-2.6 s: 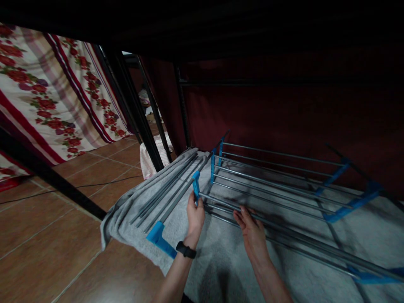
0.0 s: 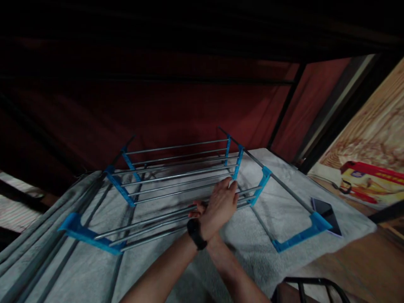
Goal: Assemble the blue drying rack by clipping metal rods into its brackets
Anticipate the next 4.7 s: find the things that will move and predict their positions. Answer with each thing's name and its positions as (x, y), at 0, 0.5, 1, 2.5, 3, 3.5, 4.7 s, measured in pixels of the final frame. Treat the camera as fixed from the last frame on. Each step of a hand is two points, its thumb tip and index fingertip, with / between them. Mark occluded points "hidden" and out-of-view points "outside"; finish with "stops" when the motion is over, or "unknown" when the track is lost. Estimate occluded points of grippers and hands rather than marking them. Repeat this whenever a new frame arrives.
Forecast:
left hand: (234, 195)/(237, 186) (253, 191)/(255, 187) (255, 190)/(258, 188) (252, 191)/(256, 191) (253, 192)/(255, 190) (241, 198)/(244, 196) (209, 227)/(213, 219)

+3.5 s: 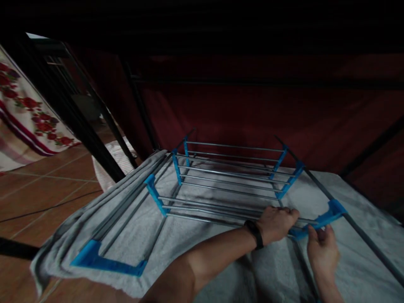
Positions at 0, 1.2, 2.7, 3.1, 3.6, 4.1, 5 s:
left hand: (291, 221)/(295, 221) (248, 233)/(253, 227) (161, 199)/(163, 200) (162, 201)/(163, 200) (162, 200)/(163, 201) (160, 199)/(161, 199) (268, 217)/(275, 209)
right hand: (310, 228)/(318, 223) (289, 247)/(299, 241) (186, 207)/(183, 203) (184, 208)/(183, 205) (183, 207)/(183, 205) (182, 206)/(184, 204) (306, 241)/(306, 230)

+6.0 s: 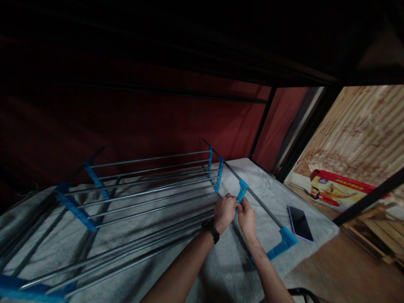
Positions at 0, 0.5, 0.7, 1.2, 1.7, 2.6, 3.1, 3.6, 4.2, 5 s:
blue drying rack with metal rods: (165, 212) (165, 211) (166, 211) (165, 212) (165, 212) (167, 213) (167, 216) (158, 220) stops
left hand: (235, 203)/(237, 204) (235, 201)/(237, 204) (235, 202)/(237, 204) (235, 202)/(237, 204) (235, 203)/(237, 203) (235, 203)/(236, 206) (214, 229)/(216, 218) outside outside/(28, 283) (14, 299)/(30, 286)
right hand: (240, 206)/(237, 197) (239, 205)/(237, 198) (239, 205)/(237, 197) (239, 205)/(236, 198) (239, 205)/(236, 197) (239, 205)/(237, 198) (238, 209)/(239, 202) (198, 245)/(198, 228) (98, 268)/(77, 269) (81, 273)/(75, 273)

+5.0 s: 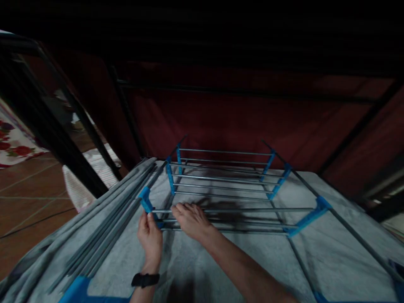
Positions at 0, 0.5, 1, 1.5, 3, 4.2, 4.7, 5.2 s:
left hand: (151, 214)/(153, 211) (200, 220)/(202, 207) (278, 227)/(281, 219) (279, 219)/(284, 220) (280, 220)/(284, 224) (275, 223)/(276, 221) (231, 238)/(239, 227) (161, 231)/(155, 225)
right hand: (178, 216)/(174, 215) (175, 216)/(176, 216) (174, 212)/(173, 212) (248, 250)/(240, 243) (305, 222)/(302, 214) unknown

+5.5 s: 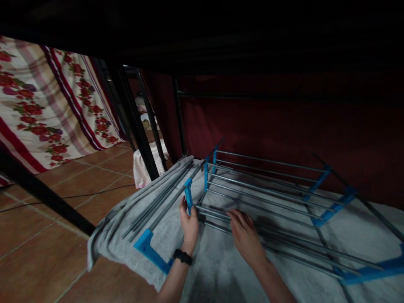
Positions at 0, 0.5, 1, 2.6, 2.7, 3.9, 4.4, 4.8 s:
blue drying rack with metal rods: (256, 210) (255, 210) (256, 211) (259, 212) (259, 211) (259, 210) (271, 210) (270, 210)
right hand: (235, 223)/(226, 215) (223, 218)/(216, 213) (220, 214)/(215, 211) (227, 219)/(219, 212) (228, 219)/(219, 212) (223, 216)/(219, 213) (222, 210)/(221, 211) (247, 247)/(237, 230)

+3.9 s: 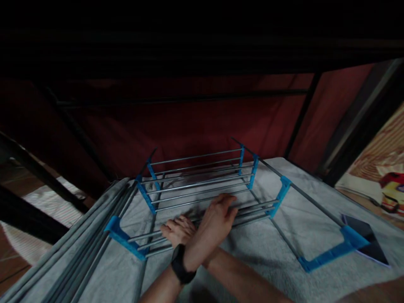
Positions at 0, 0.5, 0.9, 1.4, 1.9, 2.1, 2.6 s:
blue drying rack with metal rods: (203, 206) (210, 202) (210, 202) (208, 202) stops
left hand: (232, 207)/(236, 201) (274, 208)/(275, 200) (274, 202)/(277, 194) (274, 202)/(277, 196) (274, 202)/(277, 197) (272, 203)/(275, 197) (272, 203)/(274, 199)
right hand: (169, 234)/(165, 233) (163, 230)/(164, 230) (199, 249)/(185, 240) (279, 209)/(282, 196) (278, 206)/(276, 194) stops

